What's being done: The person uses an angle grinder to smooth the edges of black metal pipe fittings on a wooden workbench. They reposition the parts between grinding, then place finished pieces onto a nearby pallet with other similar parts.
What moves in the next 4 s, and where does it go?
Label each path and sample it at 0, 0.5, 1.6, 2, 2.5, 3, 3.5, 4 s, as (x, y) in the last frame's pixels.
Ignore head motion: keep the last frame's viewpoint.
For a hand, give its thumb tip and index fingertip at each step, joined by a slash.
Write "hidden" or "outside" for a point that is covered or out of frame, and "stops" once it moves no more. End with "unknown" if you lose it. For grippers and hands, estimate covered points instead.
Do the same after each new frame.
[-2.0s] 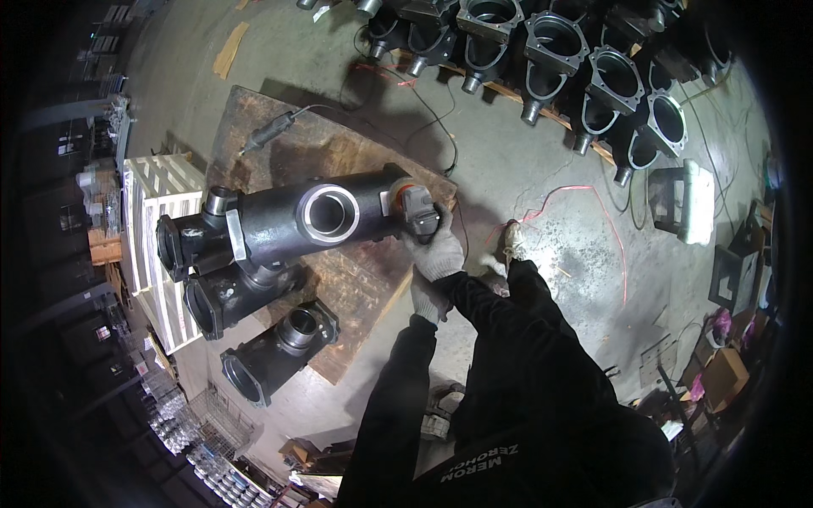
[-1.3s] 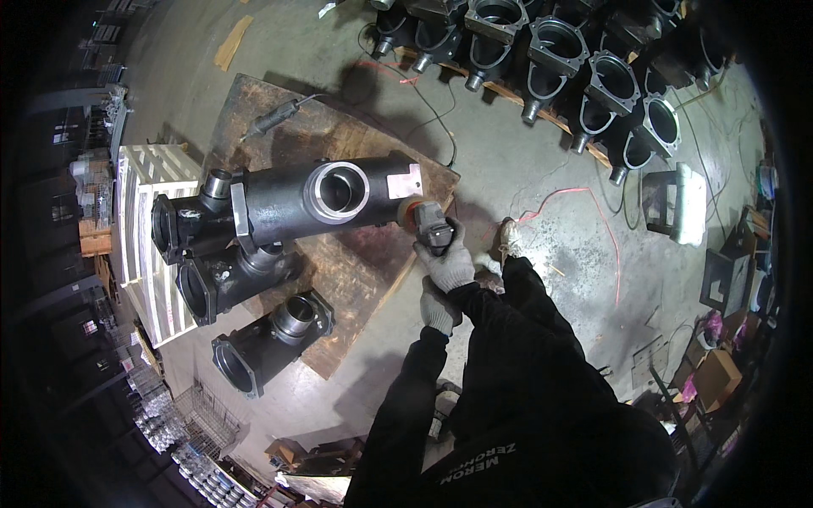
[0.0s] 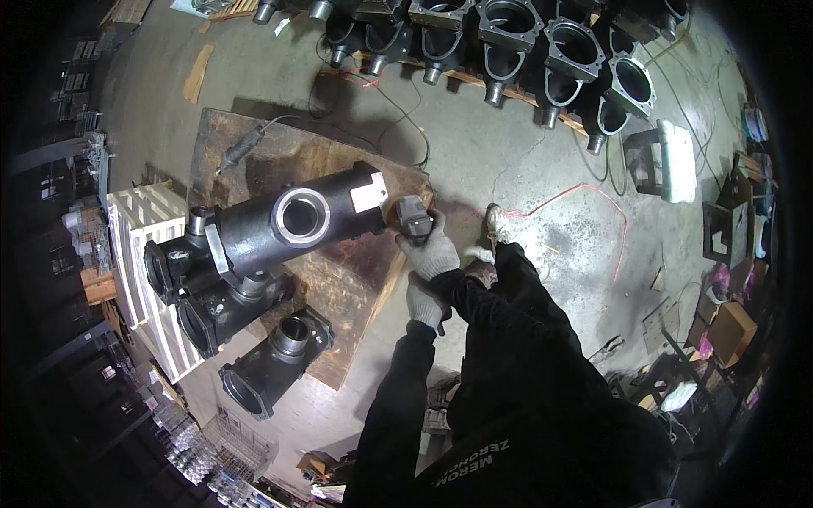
angle grinder with red disc hub: (415, 225) (409, 220) (417, 229) (402, 228) (419, 215) (364, 232) (330, 193) (327, 204)
left hand: (446, 274)/(426, 270) (443, 275)/(423, 267) (439, 275)/(428, 269) (408, 271)/(421, 261) (448, 266)/(431, 262) (424, 266)/(401, 260) (399, 233)/(381, 230) (388, 246)/(377, 243)
right hand: (401, 237)/(435, 213) (400, 236)/(430, 207) (403, 239)/(433, 211) (391, 245)/(419, 210) (400, 233)/(433, 196) (352, 272)/(368, 215) (319, 229)/(338, 176) (316, 242)/(338, 186)

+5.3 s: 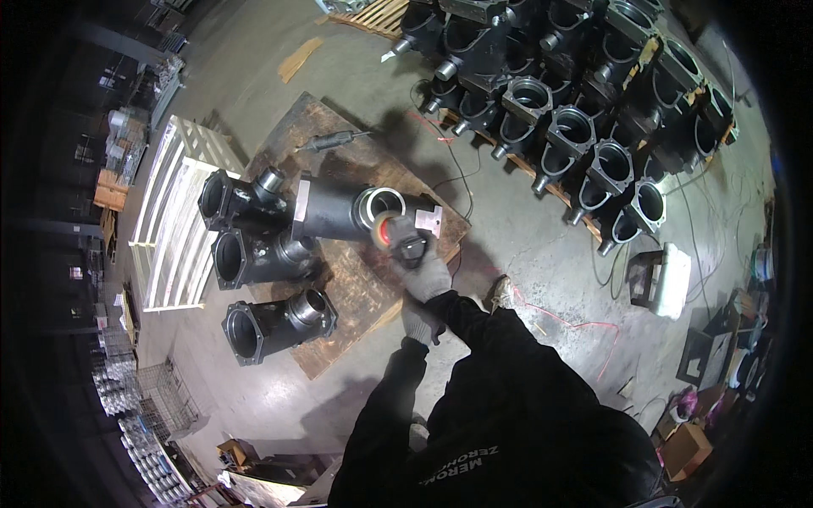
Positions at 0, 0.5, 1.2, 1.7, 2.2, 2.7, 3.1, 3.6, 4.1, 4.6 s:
angle grinder with red disc hub: (409, 246) (425, 219) (429, 251) (405, 255) (386, 250) (378, 233) (395, 230) (420, 231) (395, 243) (399, 246)
left hand: (419, 285)/(416, 275) (437, 269)/(428, 267) (443, 301)/(430, 297) (427, 301)/(411, 294) (416, 299)/(396, 290) (412, 282)/(393, 275) (419, 283)/(396, 276) (437, 295)/(421, 277) (415, 301)/(396, 294) (416, 303)/(398, 293)
right hand: (392, 262)/(427, 231) (408, 228)/(443, 207) (412, 264)/(445, 240) (390, 271)/(423, 245) (365, 270)/(397, 238) (359, 253)/(387, 223) (372, 249)/(400, 222) (396, 246)/(428, 219) (383, 262)/(406, 236) (378, 263)/(406, 240)

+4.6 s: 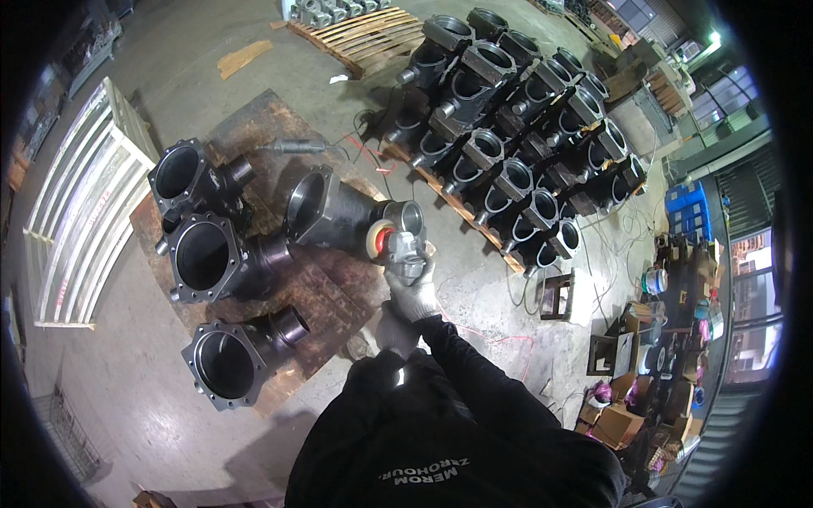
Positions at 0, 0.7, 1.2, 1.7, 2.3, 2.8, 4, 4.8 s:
angle grinder with red disc hub: (405, 259) (404, 262) (403, 234) (410, 225) (413, 212) (404, 242) (449, 207) (408, 187)
left hand: (420, 314)/(394, 307) (418, 317)/(393, 306) (414, 292)/(389, 287) (417, 281)/(395, 277) (429, 267)/(397, 261) (422, 293)/(393, 288) (461, 266)/(433, 258) (452, 196)/(433, 191)
right hand: (388, 274)/(417, 253) (388, 278)/(418, 256) (384, 252)/(415, 232) (388, 237)/(419, 220) (405, 223)/(426, 208) (393, 261)/(413, 243) (437, 223)/(463, 201) (418, 204)/(412, 162)

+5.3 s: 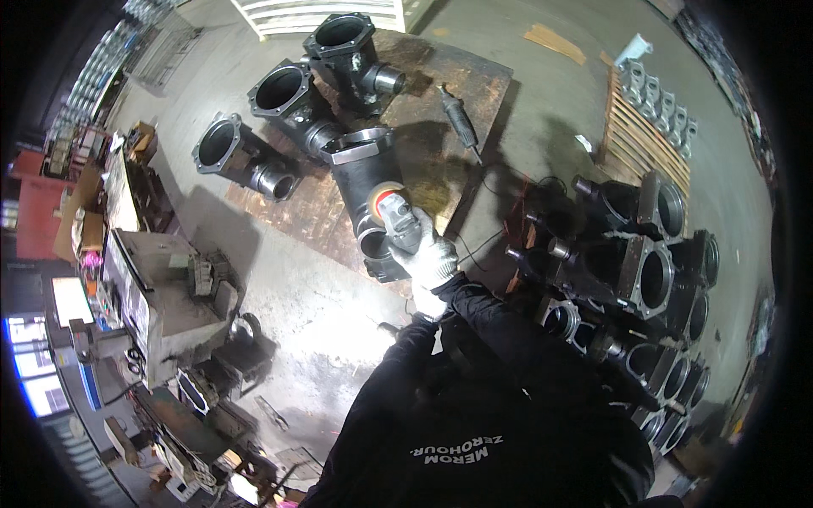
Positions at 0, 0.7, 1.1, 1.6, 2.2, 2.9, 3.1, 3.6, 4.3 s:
angle grinder with red disc hub: (401, 226) (408, 219) (399, 212) (407, 216) (391, 220) (417, 229) (415, 237) (406, 229) (391, 224)
left hand: (420, 267)/(433, 250) (439, 260)/(439, 244) (437, 248)/(438, 233) (440, 254)/(441, 239) (432, 251)/(433, 234) (434, 274)/(440, 260) (428, 283)/(439, 269) (428, 288)/(433, 273) (426, 274)/(420, 258)
right hand: (392, 246)/(420, 206) (397, 243)/(423, 202) (393, 240)/(412, 197) (398, 241)/(418, 198) (387, 246)/(400, 198) (404, 251)/(434, 217) (403, 260)/(434, 226) (395, 254)/(430, 216) (381, 246)/(412, 204)

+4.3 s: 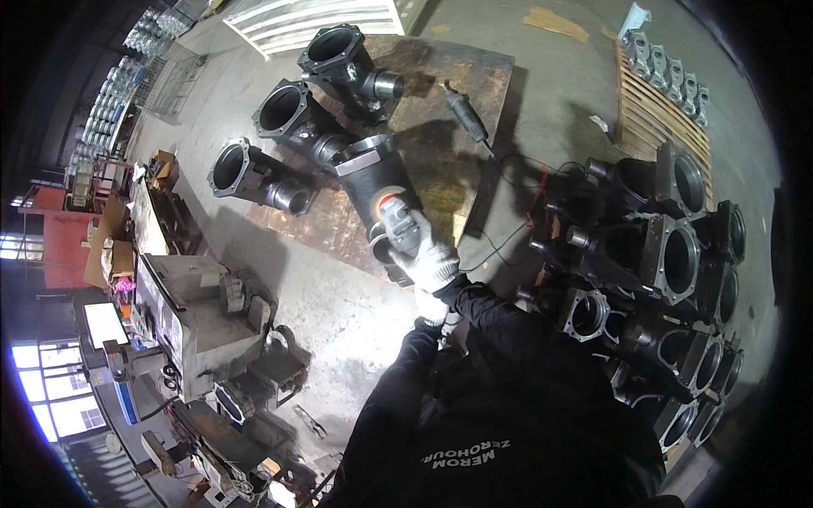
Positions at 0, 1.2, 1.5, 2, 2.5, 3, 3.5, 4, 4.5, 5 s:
angle grinder with red disc hub: (401, 229) (423, 237) (428, 252) (416, 244) (414, 237) (422, 251) (412, 236) (416, 245) (415, 255) (406, 252)
left hand: (442, 275)/(436, 259) (440, 288)/(442, 274) (443, 307)/(442, 290) (422, 304)/(422, 294) (423, 299)/(422, 285) (431, 313)/(427, 294) (404, 282)/(408, 272) (406, 287)/(412, 277) (393, 293)/(405, 286) (376, 296)/(382, 287)
right hand: (392, 251)/(417, 206) (407, 258)/(444, 229) (413, 268)/(452, 246) (408, 268)/(444, 246) (403, 262)/(442, 237) (407, 267)/(448, 251) (401, 253)/(441, 236) (404, 262)/(442, 248) (398, 274)/(436, 264) (393, 275)/(434, 271)

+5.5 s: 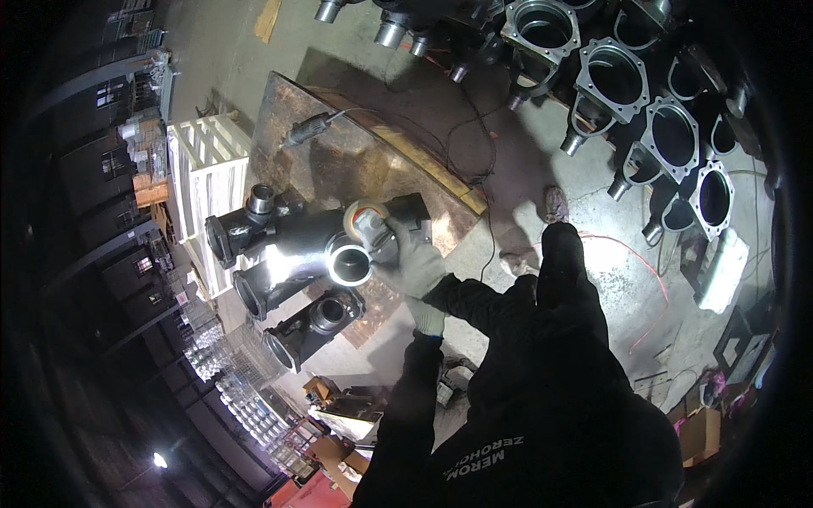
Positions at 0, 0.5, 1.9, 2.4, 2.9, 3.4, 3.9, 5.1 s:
angle grinder with red disc hub: (377, 237) (386, 230) (388, 246) (390, 246) (389, 251) (392, 253) (396, 264) (409, 263)
left hand: (423, 284)/(422, 271) (415, 269)/(421, 255) (404, 287)/(402, 271) (393, 283)/(394, 270) (389, 281)/(402, 275) (381, 279)/(396, 274) (382, 287)/(400, 291) (411, 299)/(407, 280)
right hand: (376, 267)/(395, 219) (375, 265)/(401, 216) (377, 271)/(414, 239) (380, 279)/(419, 249) (380, 280)/(414, 255) (378, 286)/(416, 261) (379, 296)/(418, 275) (376, 293)/(418, 282)

